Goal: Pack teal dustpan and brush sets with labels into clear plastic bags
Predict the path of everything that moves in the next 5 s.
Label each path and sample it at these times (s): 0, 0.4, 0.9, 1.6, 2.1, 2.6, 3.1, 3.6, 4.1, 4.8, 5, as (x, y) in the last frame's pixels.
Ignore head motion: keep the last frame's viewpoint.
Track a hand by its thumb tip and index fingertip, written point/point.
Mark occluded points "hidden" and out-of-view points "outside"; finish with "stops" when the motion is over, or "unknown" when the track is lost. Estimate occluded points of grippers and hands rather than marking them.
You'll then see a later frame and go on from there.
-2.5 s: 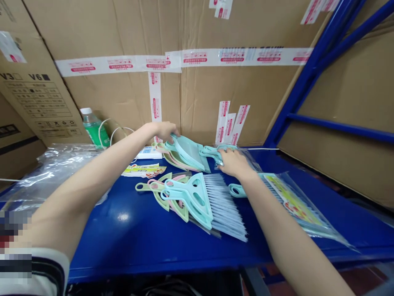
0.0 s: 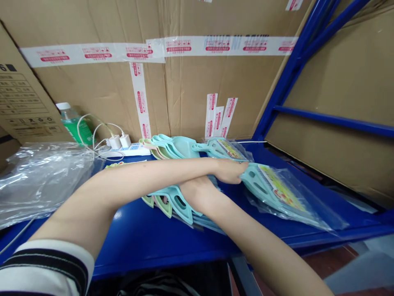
teal hand brush: (263, 181) (208, 149) (145, 166) (141, 168) (138, 170) (107, 151) (62, 142) (141, 162) (146, 162) (159, 153) (176, 135)
teal dustpan: (271, 191) (213, 153) (149, 171) (140, 172) (137, 174) (108, 156) (70, 146) (137, 166) (140, 168) (154, 157) (170, 141)
yellow printed label card: (281, 187) (232, 147) (168, 160) (157, 165) (160, 169) (174, 149) (138, 166) hidden hidden (132, 171) (132, 171)
clear plastic bag: (289, 196) (225, 154) (151, 169) (138, 173) (131, 176) (108, 155) (77, 144) (133, 166) (135, 168) (85, 158) (10, 142)
left hand: (237, 181)/(246, 166) (184, 151)/(193, 131) (108, 178)/(118, 146) (100, 179)/(114, 152) (101, 182)/(116, 155) (76, 165)/(84, 137) (47, 158)/(45, 131) (99, 176)/(108, 152) (102, 178)/(111, 153) (75, 164)/(94, 162) outside
right hand: (181, 179)/(169, 173) (165, 187)/(144, 184) (176, 151)/(174, 144) (166, 163)/(167, 167) (154, 169)/(164, 171) (174, 152)/(173, 158) (141, 163)/(139, 164) (159, 160)/(155, 152) (158, 153)/(163, 165) (160, 153)/(161, 153) (174, 141)/(173, 142)

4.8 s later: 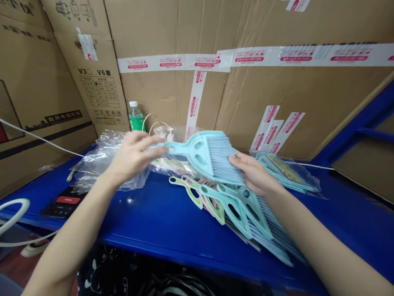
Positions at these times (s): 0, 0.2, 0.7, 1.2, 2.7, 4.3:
teal hand brush: (208, 155) (228, 140) (209, 155) (205, 163) (277, 221) (277, 221)
teal dustpan: (213, 158) (231, 146) (214, 160) (209, 165) (225, 154) (228, 149)
clear plastic bag: (166, 148) (119, 126) (119, 160) (122, 159) stops
left hand: (157, 151)/(165, 152) (95, 122)/(111, 117) (137, 148)/(143, 140) (187, 176)/(187, 155) (214, 145)/(220, 137) (268, 168)/(272, 162)
right hand: (223, 156)/(219, 156) (238, 146)/(233, 147) (225, 154)/(221, 153) (224, 167)/(216, 164) (250, 165)/(242, 157) (284, 166)/(283, 166)

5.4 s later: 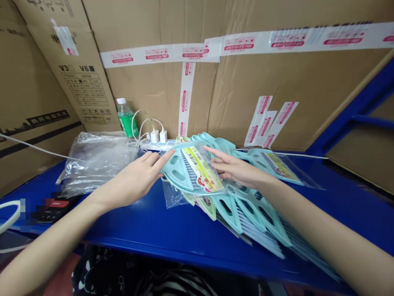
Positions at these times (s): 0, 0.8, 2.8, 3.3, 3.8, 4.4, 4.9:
teal hand brush: (186, 169) (126, 134) (195, 155) (194, 155) (214, 149) (291, 174) (301, 216)
teal dustpan: (191, 173) (121, 138) (199, 159) (205, 159) (236, 150) (254, 136) (242, 142)
yellow printed label card: (202, 169) (187, 153) (168, 162) stops
clear plastic bag: (190, 176) (136, 136) (111, 154) (106, 156) stops
left hand: (162, 171)/(175, 150) (107, 148)/(108, 122) (104, 162)/(110, 153) (173, 162)/(177, 144) (196, 160)/(198, 141) (216, 141)/(216, 129) (212, 140)/(209, 130)
right hand: (208, 164)/(200, 148) (185, 151)/(176, 150) (213, 152)/(211, 140) (218, 150)/(213, 138) (209, 172)/(218, 175) (321, 190)/(323, 214) (261, 162)/(256, 159)

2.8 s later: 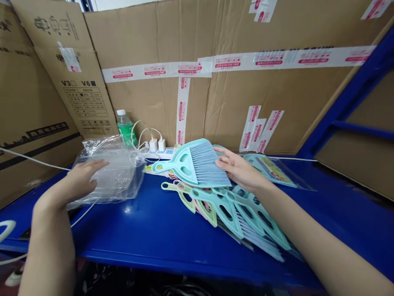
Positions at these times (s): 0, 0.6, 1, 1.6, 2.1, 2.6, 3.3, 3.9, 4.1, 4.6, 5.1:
teal hand brush: (193, 163) (193, 163) (213, 157) (288, 178) (299, 215) stops
teal dustpan: (198, 167) (200, 167) (219, 159) (231, 145) (222, 150) (227, 150) (223, 154) stops
clear plastic bag: (112, 164) (104, 168) stops
teal hand brush: (262, 164) (262, 164) (262, 164) (262, 164) (262, 164) (262, 164) (257, 160) (260, 165) (261, 165) (254, 157) (205, 167)
teal dustpan: (270, 170) (270, 170) (270, 170) (270, 170) hidden hidden (259, 163) (264, 170) (263, 170) (255, 162) (207, 171)
yellow printed label card: (273, 169) (273, 169) (273, 169) (273, 169) hidden hidden hidden (276, 168) (276, 168) (271, 160) (224, 169)
clear plastic bag: (283, 172) (283, 172) (283, 172) (283, 172) (283, 172) (283, 172) (273, 163) (277, 172) (275, 171) (263, 163) (210, 174)
left hand: (105, 172)/(110, 164) (174, 170)/(177, 153) (195, 168)/(196, 149) (213, 148)/(212, 137) (209, 148)/(206, 139) (212, 147)/(213, 140) (217, 151)/(219, 146) (236, 158)/(237, 155) (244, 164)/(246, 160) (239, 151)/(247, 141) (182, 170)/(193, 153)
right hand: (210, 160)/(208, 148) (216, 157)/(210, 146) (208, 179)/(217, 182) (310, 192)/(315, 215) (256, 167)/(251, 164) (262, 167)/(255, 162) (255, 169)/(252, 168) (270, 171)/(273, 174) (275, 171)/(269, 168) (262, 156)/(256, 154) (222, 170)/(213, 163)

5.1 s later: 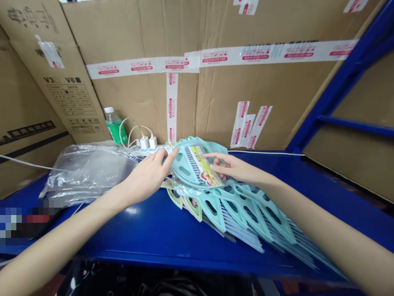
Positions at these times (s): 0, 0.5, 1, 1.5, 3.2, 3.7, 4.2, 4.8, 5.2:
teal hand brush: (190, 164) (150, 168) (131, 162) (112, 149) (179, 159) (181, 158) (185, 154) (240, 160) (270, 157)
teal dustpan: (195, 169) (164, 173) (146, 165) (121, 152) (186, 162) (188, 161) (191, 158) (245, 160) (273, 154)
yellow printed label card: (204, 166) (169, 167) (165, 151) (148, 168) stops
clear plastic bag: (196, 171) (148, 174) (130, 168) (121, 152) (96, 171) (98, 179) (96, 179) (88, 174) (88, 174)
left hand: (168, 168)/(179, 151) (140, 175)/(149, 156) (123, 171)/(132, 155) (98, 160)/(105, 144) (58, 172)/(78, 175) (117, 162)/(112, 161) (122, 151)/(121, 150) (213, 168)/(208, 157) (243, 163)/(238, 149)
right hand: (207, 167)/(200, 160) (178, 164)/(177, 165) (177, 152)/(175, 150) (169, 157)/(162, 156) (200, 158)/(200, 145) (200, 158)/(202, 145) (203, 154)/(208, 141) (238, 179)/(237, 177) (253, 165)/(271, 180)

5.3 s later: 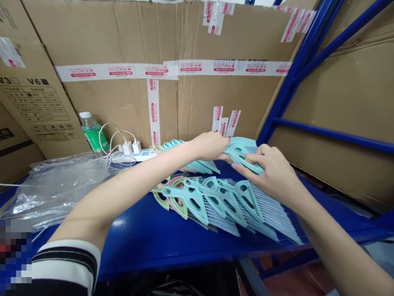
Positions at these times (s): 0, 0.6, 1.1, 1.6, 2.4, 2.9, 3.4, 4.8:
teal hand brush: (245, 153) (272, 169) (258, 200) (237, 193) (234, 191) (232, 191) (232, 191) (243, 193)
teal dustpan: (245, 148) (226, 152) (204, 154) (204, 155) (200, 155) (200, 155) (200, 155) hidden
pile of pastel hand brushes: (211, 202) (211, 202) (211, 202) (208, 202) (209, 201) (211, 200) (212, 198) (222, 200)
left hand: (228, 161)/(221, 148) (217, 154)/(211, 142) (190, 146)/(194, 145) (189, 147)/(192, 147) (185, 152)/(184, 148) (168, 191)/(180, 182) unknown
right hand: (233, 163)/(247, 174) (274, 169)/(292, 191) (264, 193)/(263, 192) (238, 198)/(232, 181) (235, 189)/(226, 177) (234, 212)/(226, 180) (234, 220)/(227, 181) unknown

